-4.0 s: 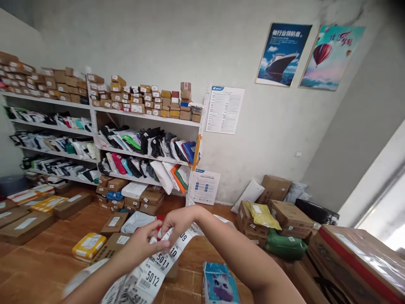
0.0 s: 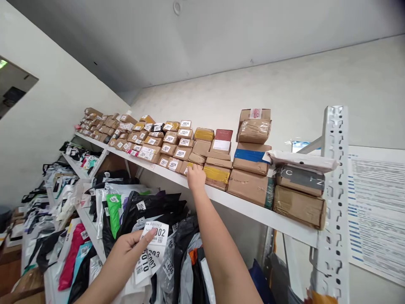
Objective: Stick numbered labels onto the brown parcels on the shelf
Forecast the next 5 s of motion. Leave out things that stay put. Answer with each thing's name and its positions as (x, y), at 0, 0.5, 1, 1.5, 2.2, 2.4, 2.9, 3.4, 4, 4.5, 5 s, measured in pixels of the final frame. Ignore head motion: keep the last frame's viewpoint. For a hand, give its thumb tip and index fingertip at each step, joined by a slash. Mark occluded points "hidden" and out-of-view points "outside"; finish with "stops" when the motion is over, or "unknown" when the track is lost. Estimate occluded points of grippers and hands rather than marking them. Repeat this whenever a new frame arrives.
long white strip of numbered labels: (147, 263) (153, 243) (158, 232) (157, 235) (157, 240) (161, 232) (157, 222) (152, 231) (160, 226) (163, 223) (169, 223)
white label 5002: (157, 233) (164, 209) (168, 187) (194, 156) stops
white label 5003: (152, 254) (161, 225) (168, 201) (168, 202) (173, 198) (176, 193) (177, 163) (199, 146) stops
white label 5005: hidden hidden hidden (167, 219) (172, 214) (173, 210) (173, 187) (160, 203) (172, 191) (175, 189) (180, 192)
white label 5006: hidden hidden hidden hidden hidden hidden (172, 203) (158, 223) (167, 211) (171, 205) (176, 206)
left hand: (156, 230)/(148, 252) (166, 209)/(165, 214) (170, 195)/(164, 208) (164, 208)/(159, 226) (173, 203)/(169, 210) (174, 194)/(171, 206) (175, 189)/(164, 204) (162, 206)/(152, 224) (171, 193)/(169, 197) (175, 192)/(175, 192) (179, 192)/(179, 199)
right hand: (191, 171)/(187, 169) (164, 205)/(167, 205) (175, 179)/(173, 181) (199, 156)/(193, 153) (170, 199)/(173, 195) (174, 193)/(175, 192) (184, 156)/(181, 155) (205, 143)/(200, 140) (171, 195)/(171, 190) (172, 194)/(176, 187) (178, 190)/(181, 187)

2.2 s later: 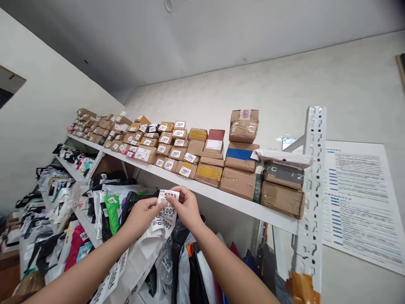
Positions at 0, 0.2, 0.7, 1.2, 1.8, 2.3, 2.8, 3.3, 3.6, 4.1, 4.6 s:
long white strip of numbered labels: (154, 235) (158, 228) (154, 219) (149, 227) (157, 222) (160, 219) (165, 219) (172, 214) stops
white label 5003: (169, 197) (171, 192) (172, 164) (194, 146) stops
white label 5005: (167, 211) (167, 208) (168, 187) (156, 202) (167, 190) (168, 189) (175, 191) (181, 181) (194, 143) (194, 137) (195, 137)
white label 5006: hidden hidden (167, 201) (155, 220) (163, 209) (166, 203) (172, 204) (182, 194) (185, 180) stops
white label 5007: (166, 225) hidden hidden hidden hidden hidden hidden hidden (191, 186) (190, 187) (188, 186)
left hand: (169, 201)/(165, 208) (169, 193)/(167, 204) (170, 189)/(160, 202) (158, 204)/(149, 221) (166, 192)/(165, 196) (170, 191)/(171, 191) (175, 191)/(175, 197) (185, 189)/(176, 199) (186, 184)/(185, 186) (182, 181)/(184, 177) (181, 180)/(182, 176)
right hand: (165, 198)/(169, 194) (169, 192)/(170, 191) (178, 157)/(175, 156) (199, 144)/(195, 140) (166, 194)/(166, 190) (167, 193)/(171, 187) (174, 189)/(176, 187) (187, 178)/(185, 179) (201, 141)/(197, 139) (202, 134)/(197, 134) (203, 131)/(200, 130)

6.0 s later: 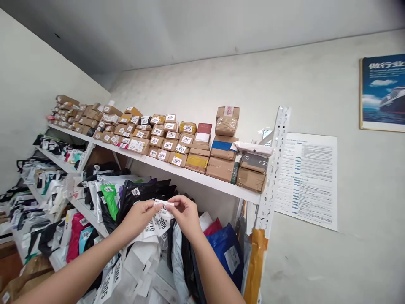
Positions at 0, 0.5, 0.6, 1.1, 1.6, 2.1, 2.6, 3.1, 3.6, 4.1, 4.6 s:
long white strip of numbered labels: (149, 238) (161, 221) (161, 224) (161, 224) (159, 224) (153, 226) (153, 243) (158, 243) (155, 232) (148, 232) (159, 208)
white label 5006: (163, 205) (170, 192) (172, 190) (188, 173) (178, 174) (197, 162) stops
white label 5007: (172, 208) (172, 204) (174, 203) (184, 183) (176, 183) (176, 201) (176, 198) (170, 196) (195, 153) (197, 152) (200, 153)
white label 5008: hidden hidden hidden (179, 194) (172, 194) (171, 202) (169, 211) (169, 210) (172, 191) (161, 203) (172, 173)
white label 5009: hidden hidden hidden (172, 205) (167, 206) (159, 212) (161, 223) (166, 225) (165, 204) (153, 218) hidden
left hand: (166, 206)/(164, 214) (175, 193)/(172, 200) (177, 194)/(174, 200) (176, 205)/(174, 202) (171, 209)/(168, 207) (159, 213)/(162, 213) (158, 228)/(158, 231) (173, 199)/(168, 204) (172, 204)/(167, 208) (157, 216)/(158, 217) (172, 178)/(168, 182)
right hand: (167, 204)/(167, 202) (177, 189)/(176, 191) (178, 187)/(178, 190) (195, 172)/(194, 174) (185, 171)/(184, 174) (200, 163)/(200, 157) (174, 198)/(175, 194) (173, 191)/(171, 193) (196, 151)/(193, 151) (201, 150)/(198, 150) (203, 156)/(204, 156)

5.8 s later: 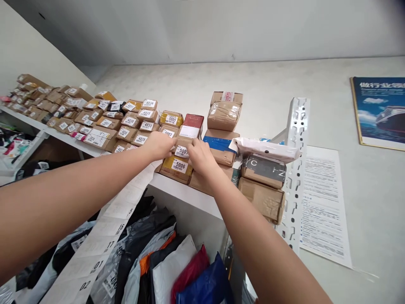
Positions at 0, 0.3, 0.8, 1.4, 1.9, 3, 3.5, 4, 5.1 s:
long white strip of numbered labels: (114, 228) (113, 224) (118, 222) (115, 260) outside (88, 242) (113, 220) (104, 218) (110, 219)
white label 5008: hidden hidden hidden (164, 168) (138, 205) (181, 142) stops
white label 5009: hidden hidden hidden hidden (128, 239) (150, 165) hidden hidden hidden
left hand: (171, 151)/(171, 146) (172, 153)/(172, 145) (174, 154)/(174, 145) (172, 161)/(169, 167) (143, 218)/(142, 217) (148, 160)/(137, 171) (171, 144)/(173, 137) (169, 142)/(170, 141) (169, 141)/(168, 142)
right hand: (192, 154)/(189, 151) (186, 156)/(188, 151) (183, 154)/(187, 146) (169, 172)/(169, 166) (151, 200)/(157, 198) (187, 139)/(184, 140) (189, 140)/(187, 139) (188, 143)/(188, 140) (184, 146)/(188, 143)

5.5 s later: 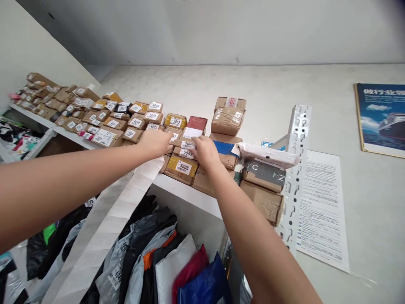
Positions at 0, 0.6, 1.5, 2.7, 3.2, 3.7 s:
long white strip of numbered labels: (114, 215) hidden hidden outside hidden hidden
white label 5009: hidden (111, 247) outside (173, 139) (188, 133) (191, 133)
left hand: (171, 146)/(170, 140) (113, 244)/(123, 209) unknown
right hand: (188, 149)/(190, 141) outside/(127, 248) outside (180, 139)/(177, 140) (198, 134)/(193, 129) (173, 144)/(183, 137)

